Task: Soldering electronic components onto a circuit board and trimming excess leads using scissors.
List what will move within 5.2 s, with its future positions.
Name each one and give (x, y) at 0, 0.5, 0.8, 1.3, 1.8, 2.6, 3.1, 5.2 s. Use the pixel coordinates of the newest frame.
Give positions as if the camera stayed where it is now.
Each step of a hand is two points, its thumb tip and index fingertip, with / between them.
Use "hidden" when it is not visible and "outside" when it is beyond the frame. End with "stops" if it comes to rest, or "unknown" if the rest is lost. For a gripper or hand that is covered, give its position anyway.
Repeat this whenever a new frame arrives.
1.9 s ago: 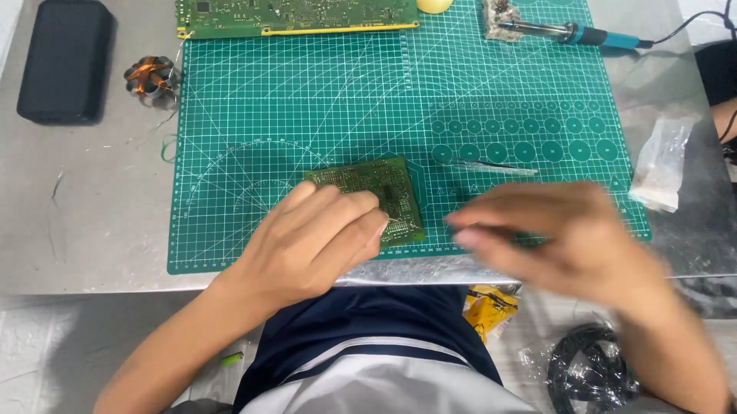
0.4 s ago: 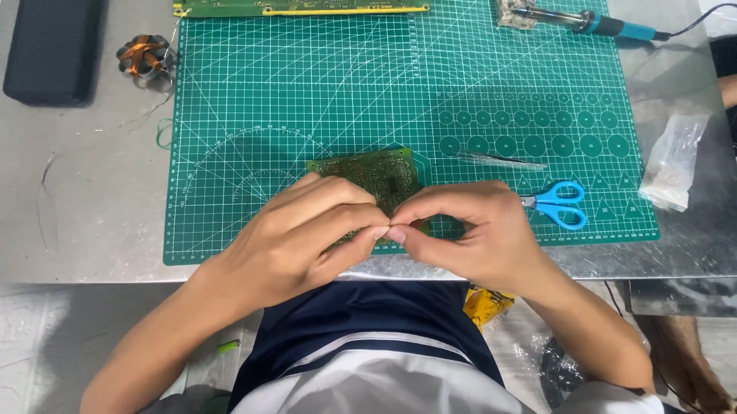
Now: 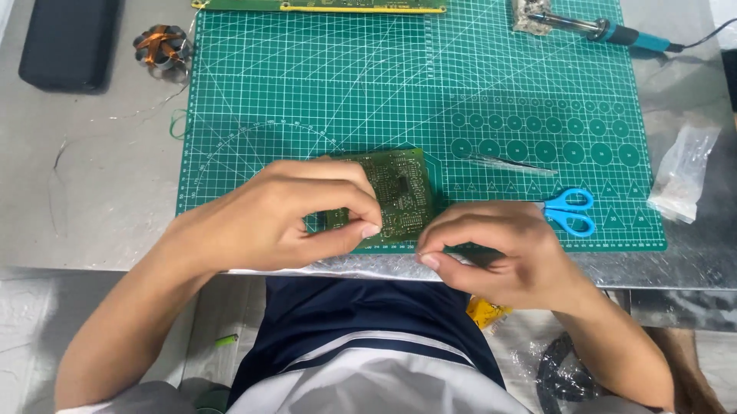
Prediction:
teal-handled soldering iron: (603, 31) (603, 31) (603, 31) (603, 31) (603, 31) (603, 31) (637, 15) (618, 28)
short thin copper wire: (398, 244) (408, 249) (401, 234) (356, 188) (429, 182) (406, 114) (397, 105) (398, 114)
left hand: (371, 232)/(377, 231) (371, 235)/(368, 243) (379, 235)/(386, 238) (337, 177)/(338, 187) (412, 167)/(421, 172) (400, 115)/(401, 118) (390, 103)/(392, 106) (392, 112)/(394, 115)
right hand: (422, 261)/(420, 254) (447, 267)/(443, 265) (427, 243)/(417, 223) (445, 288)/(441, 284) (436, 207)/(437, 205) (631, 52)/(633, 37) (666, 38)/(685, 6) (665, 29)/(684, 43)

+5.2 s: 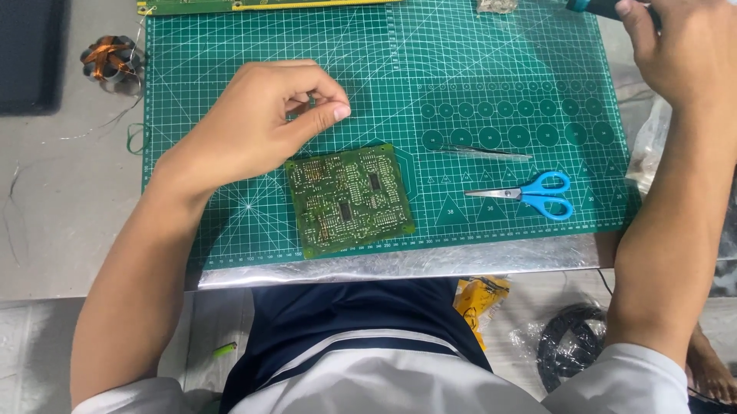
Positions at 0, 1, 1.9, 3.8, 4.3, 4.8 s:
teal-handled soldering iron: (579, 5) hidden (496, 89) hidden hidden (577, 10)
short thin copper wire: (354, 113) (353, 108) (359, 133) (362, 95) (361, 108) (359, 131)
left hand: (346, 111)/(350, 114) (341, 103)/(343, 107) (347, 134)/(347, 143) (351, 91)/(352, 102) (351, 108)/(352, 116) (349, 130)/(350, 143)

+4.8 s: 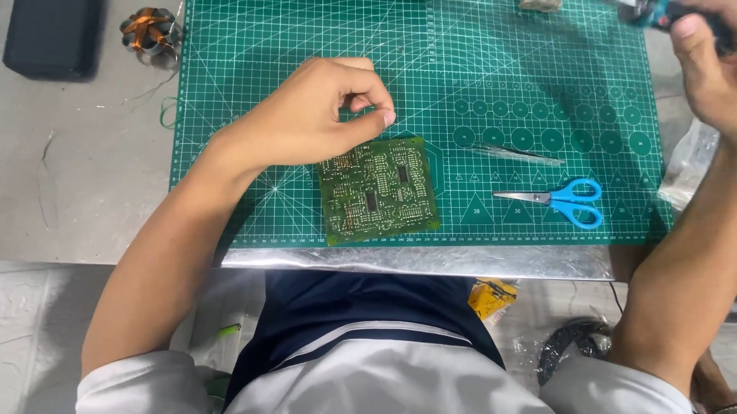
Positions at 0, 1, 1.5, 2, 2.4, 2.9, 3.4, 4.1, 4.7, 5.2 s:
teal-handled soldering iron: (640, 9) (542, 104) (567, 92) (571, 89) (561, 89) (554, 103) (545, 105) (536, 106) stops
short thin copper wire: (398, 120) (412, 137) hidden hidden hidden hidden hidden (407, 134) (349, 145) (400, 147)
left hand: (389, 119)/(388, 131) (403, 133)/(386, 150) (370, 67)/(309, 104) (337, 35)/(357, 18) (340, 49)/(351, 60) (394, 124)/(400, 113) (365, 141)/(378, 138) (398, 139)/(401, 132) (336, 147)/(344, 146) (388, 146)/(393, 152)
right hand: (695, 22)/(662, 17) (593, 52)/(620, 94) (615, 41)/(637, 84) (621, 34)/(637, 86) (611, 36)/(639, 85) (603, 46)/(632, 92) (594, 48)/(624, 94) (583, 54)/(613, 92) (577, 58)/(604, 92) (583, 53)/(612, 95)

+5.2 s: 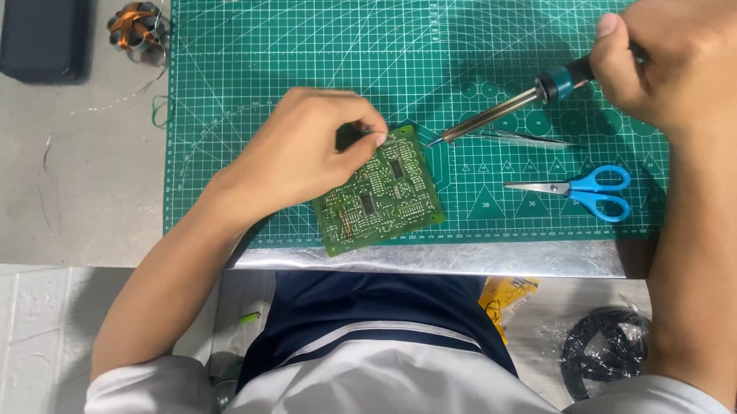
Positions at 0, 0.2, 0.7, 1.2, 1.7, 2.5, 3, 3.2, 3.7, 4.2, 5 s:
teal-handled soldering iron: (552, 85) (559, 89) (550, 93) (544, 95) stops
short thin copper wire: (390, 139) (404, 139) (408, 156) stops
left hand: (376, 139)/(383, 146) (391, 137)/(400, 140) (393, 160)/(389, 166) (397, 160)/(394, 164) (396, 157)/(392, 167) (394, 161)/(390, 170) (397, 160)/(392, 167) stops
right hand: (607, 19)/(642, 66) (610, 21)/(650, 67) (597, 26)/(642, 68) (590, 30)/(631, 69) (583, 34)/(627, 73) (586, 29)/(637, 75) (585, 32)/(632, 74) (586, 35)/(632, 72) (586, 36)/(626, 70) (588, 35)/(630, 72) (587, 37)/(622, 69)

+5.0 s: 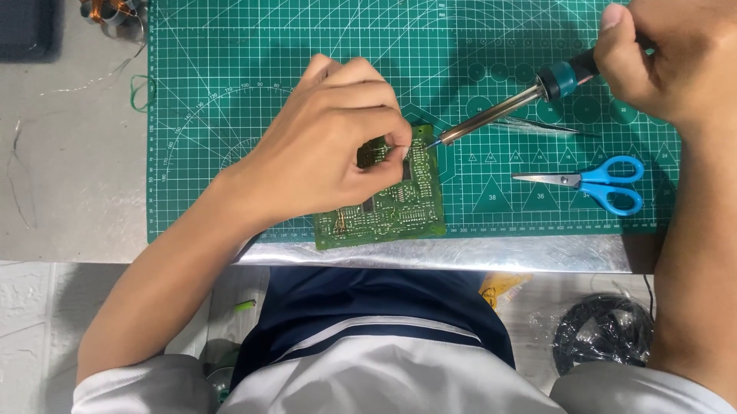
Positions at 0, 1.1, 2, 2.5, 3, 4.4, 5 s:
teal-handled soldering iron: (555, 82) (564, 78) (563, 77) (562, 77) (564, 76) (567, 73) (570, 72)
left hand: (401, 149)/(389, 163) (340, 52)/(338, 38) outside/(9, 22) outside outside outside (170, 7)/(141, 15)
right hand: (605, 17)/(641, 53) (618, 8)/(649, 57) unknown

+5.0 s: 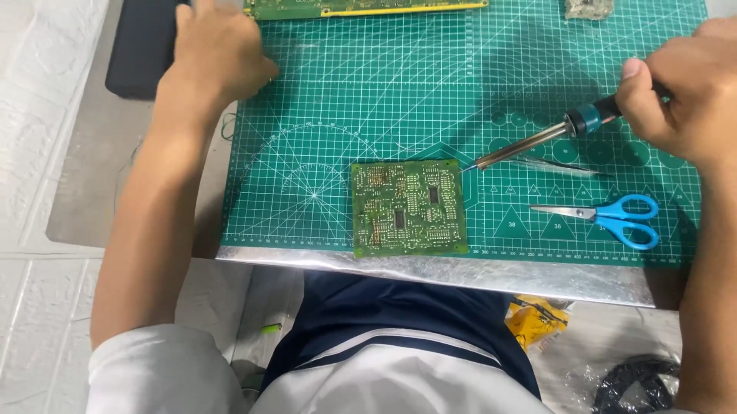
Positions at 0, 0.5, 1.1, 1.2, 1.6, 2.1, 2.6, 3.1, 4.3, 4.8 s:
teal-handled soldering iron: (580, 121) (580, 121) (582, 121) (584, 121) (582, 125) (573, 125) (573, 125) (574, 126) (566, 126) (565, 128)
long silver solder wire: hidden hidden (355, 64) (386, 77) (409, 82) (415, 103) (403, 110) (379, 114) (404, 124) (404, 124)
left hand: (258, 65)/(237, 71) (225, 65)/(243, 60) (348, 130)/(378, 131) (350, 135)/(399, 137) (399, 159)/(409, 154) (407, 156)/(398, 171) (386, 157)/(401, 137) (343, 174)/(384, 157) (415, 180)/(415, 192) (417, 181)/(415, 191)
right hand: (628, 65)/(671, 106) (630, 64)/(670, 107) (632, 63)/(668, 105) (635, 63)/(667, 102) (629, 68)/(654, 102) (619, 69)/(648, 101) (617, 71)/(645, 100) (620, 70)/(649, 102) (608, 75)/(638, 101) (610, 74)/(640, 104)

